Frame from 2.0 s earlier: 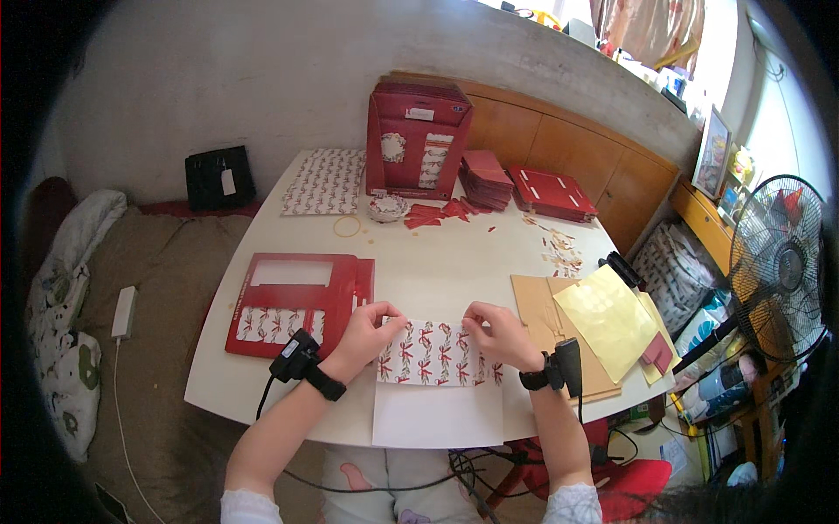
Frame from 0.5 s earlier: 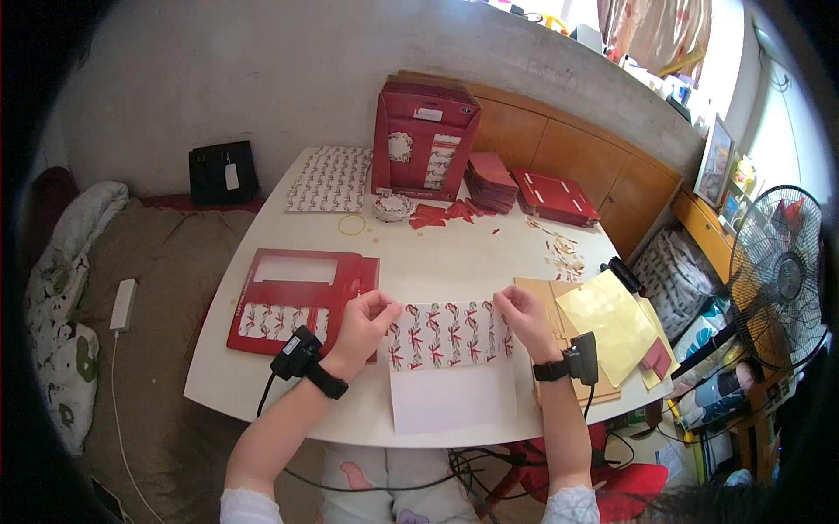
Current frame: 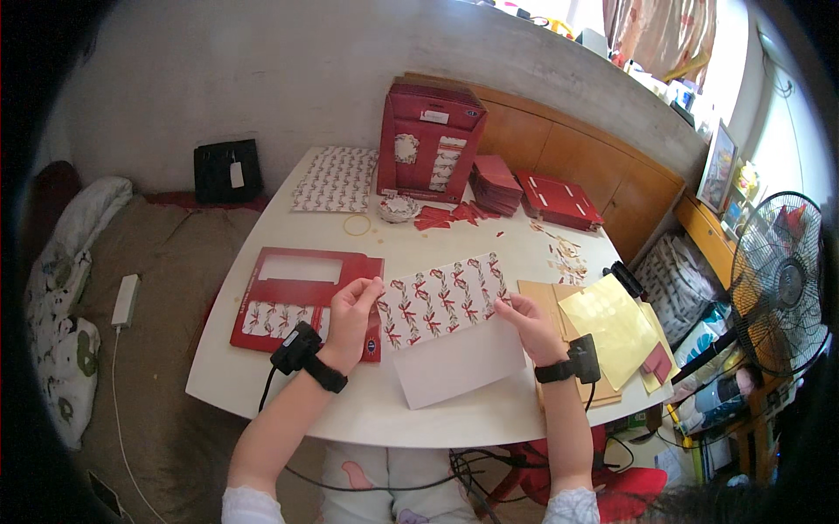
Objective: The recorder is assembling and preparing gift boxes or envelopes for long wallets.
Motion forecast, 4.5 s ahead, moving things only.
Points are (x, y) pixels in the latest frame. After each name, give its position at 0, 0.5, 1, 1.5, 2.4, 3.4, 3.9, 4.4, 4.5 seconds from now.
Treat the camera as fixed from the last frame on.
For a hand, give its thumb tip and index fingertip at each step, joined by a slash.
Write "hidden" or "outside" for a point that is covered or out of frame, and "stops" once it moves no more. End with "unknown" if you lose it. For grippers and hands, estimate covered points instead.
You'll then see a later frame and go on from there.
white paper sheet with red bow pattern: (448, 331) (450, 327) (449, 328) (449, 324) (456, 345) (445, 396) (439, 385) (433, 408) (430, 414)
left hand: (380, 283)/(383, 288) (414, 319)/(419, 306) (411, 311)/(416, 307) (415, 324)/(415, 307) (417, 332)/(427, 314) (429, 392)/(433, 394) (433, 380)/(438, 381) (446, 359)/(446, 378) (445, 355)/(448, 376)
right hand: (500, 303)/(489, 304) (498, 301)/(486, 304) (493, 313)/(485, 307) (492, 317)/(485, 300) (503, 333)/(494, 313) (484, 365)/(465, 362) (476, 323)/(468, 333) (458, 339)/(459, 353) (449, 345)/(453, 360)

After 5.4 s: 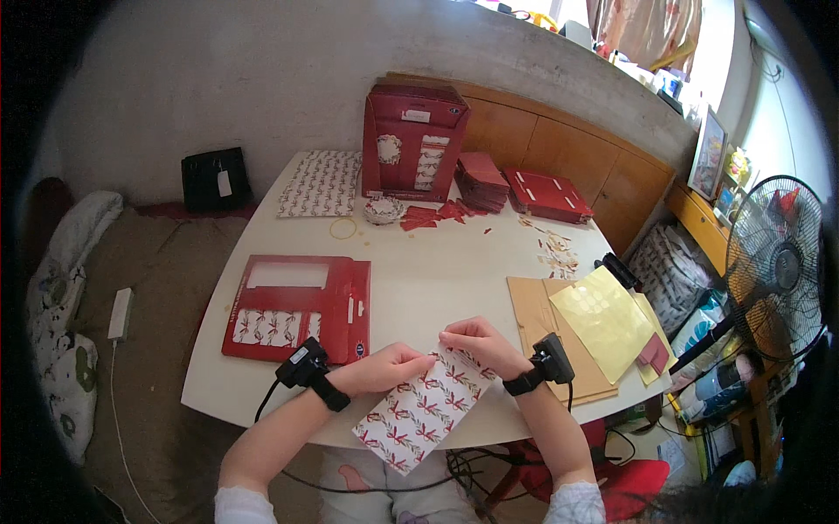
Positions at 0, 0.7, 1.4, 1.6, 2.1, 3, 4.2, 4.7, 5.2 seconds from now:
white paper sheet with red bow pattern: (423, 411) (424, 406) (428, 397) (431, 391) (435, 388) (446, 377) (454, 360) (456, 357) (458, 351)
left hand: (435, 360)/(431, 383) (430, 365)/(427, 387) (428, 363)/(431, 384) (427, 364)/(427, 389) (425, 367)/(410, 392) (420, 363)/(419, 387) (410, 347)/(413, 377) (409, 342)/(417, 377) (405, 326)/(423, 359)
right hand: (443, 335)/(442, 350) (449, 333)/(447, 346) (453, 328)/(452, 342) (461, 324)/(459, 337) (465, 319)/(462, 332) (478, 312)/(474, 325) (493, 299)/(485, 307) (497, 297)/(492, 305) (501, 293)/(494, 303)

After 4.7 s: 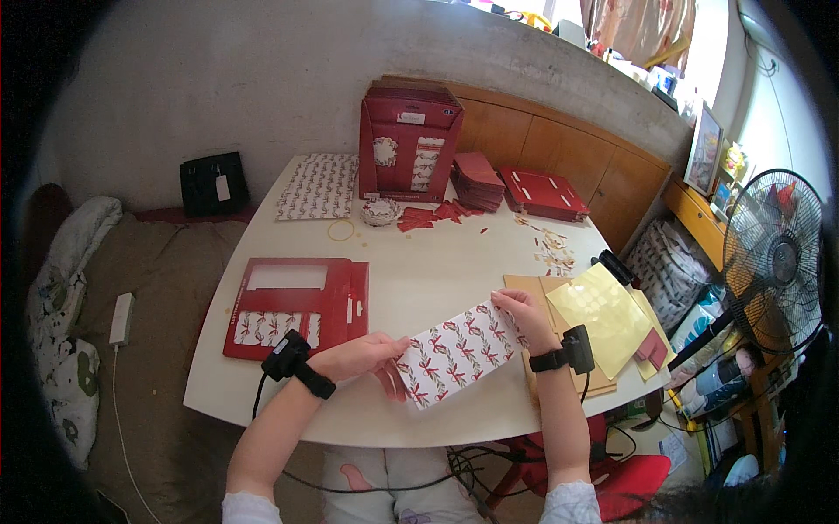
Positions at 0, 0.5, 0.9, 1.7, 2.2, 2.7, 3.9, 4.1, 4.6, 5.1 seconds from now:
white paper sheet with red bow pattern: (455, 354) (457, 348) (431, 289) (419, 352) (423, 374) (425, 358) (432, 311) (427, 304) (424, 282) (423, 264)
left hand: (408, 340)/(417, 374) (404, 323)/(422, 356) (400, 309)/(422, 309) (408, 322)/(418, 322) (400, 313)/(415, 329) (393, 304)/(413, 323) (406, 321)/(417, 341) (404, 319)/(416, 337) (407, 320)/(417, 343) (408, 320)/(414, 349)
right hand: (494, 295)/(489, 302) (498, 290)/(491, 300) (494, 287)/(486, 295) (442, 323)/(432, 343) (452, 312)/(433, 331) (445, 321)/(431, 340) (454, 315)/(440, 335) (457, 312)/(443, 333) (460, 304)/(437, 328) (457, 309)/(436, 340)

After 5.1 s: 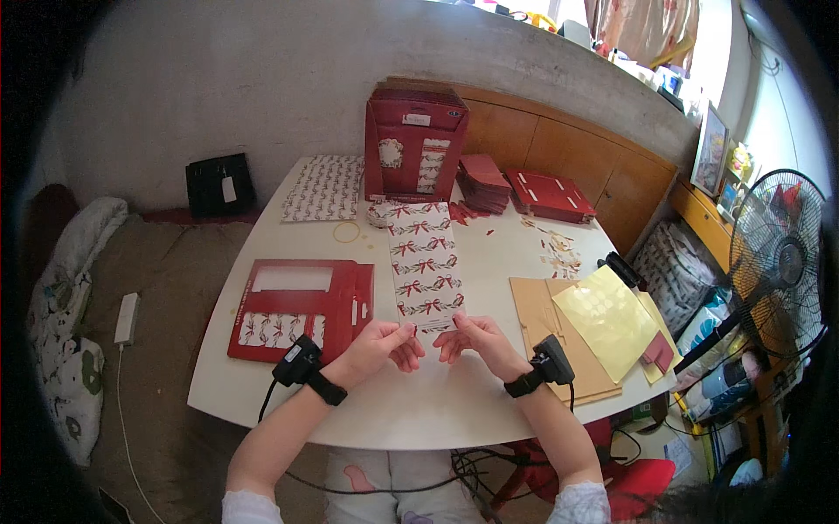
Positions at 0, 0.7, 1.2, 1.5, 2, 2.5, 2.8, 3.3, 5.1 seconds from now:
white paper sheet with red bow pattern: (425, 267) (464, 304) (474, 291) stops
white paper sheet with red bow pattern: (324, 187) (324, 187) (324, 187) (330, 182) (329, 184) (319, 230) (328, 274) (377, 304) (435, 333)
left hand: (412, 323)/(418, 352) (401, 296)/(395, 309) (356, 219)/(343, 216) (359, 221)/(342, 218) (351, 211)/(349, 205) (352, 239)/(350, 232) (375, 301)/(376, 294) (451, 340)/(446, 337) (402, 299)/(408, 295)
right hand: (462, 312)/(441, 342) (479, 310)/(496, 317) (473, 311)/(483, 318) (471, 312)/(481, 320) (469, 313)/(478, 320) (471, 312)/(480, 319) (468, 313)/(477, 320) (441, 348)/(437, 321) (482, 308)/(472, 298)

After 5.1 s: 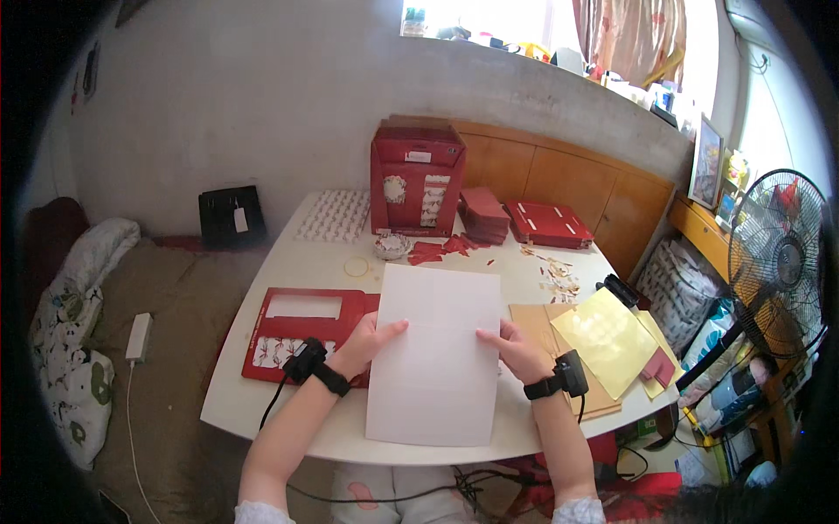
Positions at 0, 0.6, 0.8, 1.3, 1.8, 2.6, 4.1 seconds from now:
white paper sheet with red bow pattern: (434, 354) (439, 366) (436, 379) (446, 406) (439, 424) (446, 420) (447, 428)
left hand: (406, 325)/(411, 322) (407, 338)/(416, 329) (406, 337)/(416, 330) (389, 361)/(424, 351) (416, 402)/(418, 409) (432, 394)/(430, 404) (443, 377)/(430, 396)
right hand: (480, 333)/(472, 324) (484, 340)/(474, 333) (490, 345)/(476, 338) (492, 359)/(471, 353) (476, 374)/(452, 368) (467, 350)/(461, 361) (459, 355)/(461, 375)

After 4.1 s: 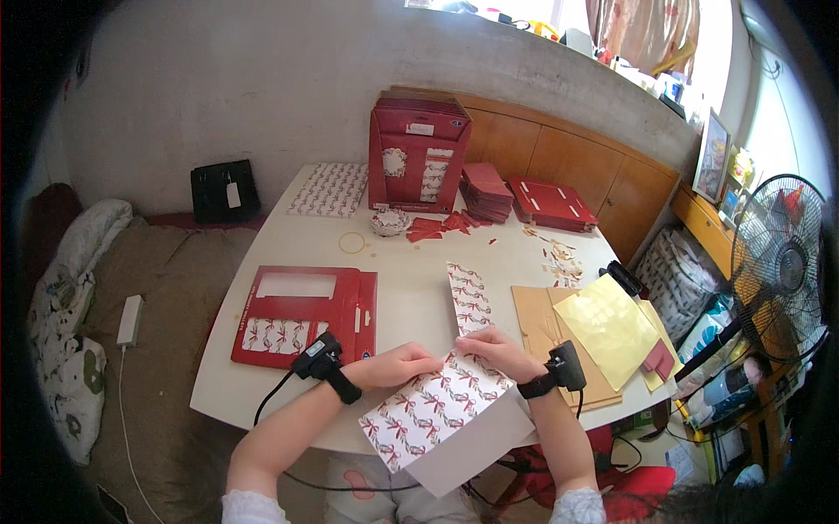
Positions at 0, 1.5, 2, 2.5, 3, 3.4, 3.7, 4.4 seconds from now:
white paper sheet with red bow pattern: (447, 419) (452, 406) (457, 403) (461, 398) (463, 395) (465, 393) (467, 392) (468, 385)
left hand: (442, 363)/(428, 382) (431, 362)/(419, 383) (429, 359)/(419, 381) (427, 355)/(420, 379) (424, 356)/(418, 377) (425, 351)/(416, 376) (428, 353)/(416, 380) (412, 341)/(413, 371)
right hand: (459, 340)/(461, 361) (479, 324)/(473, 337) (483, 320)/(474, 331) (492, 315)/(482, 325) (497, 311)/(484, 321) (498, 310)/(485, 320) (499, 312)/(488, 321) (505, 306)/(494, 315)

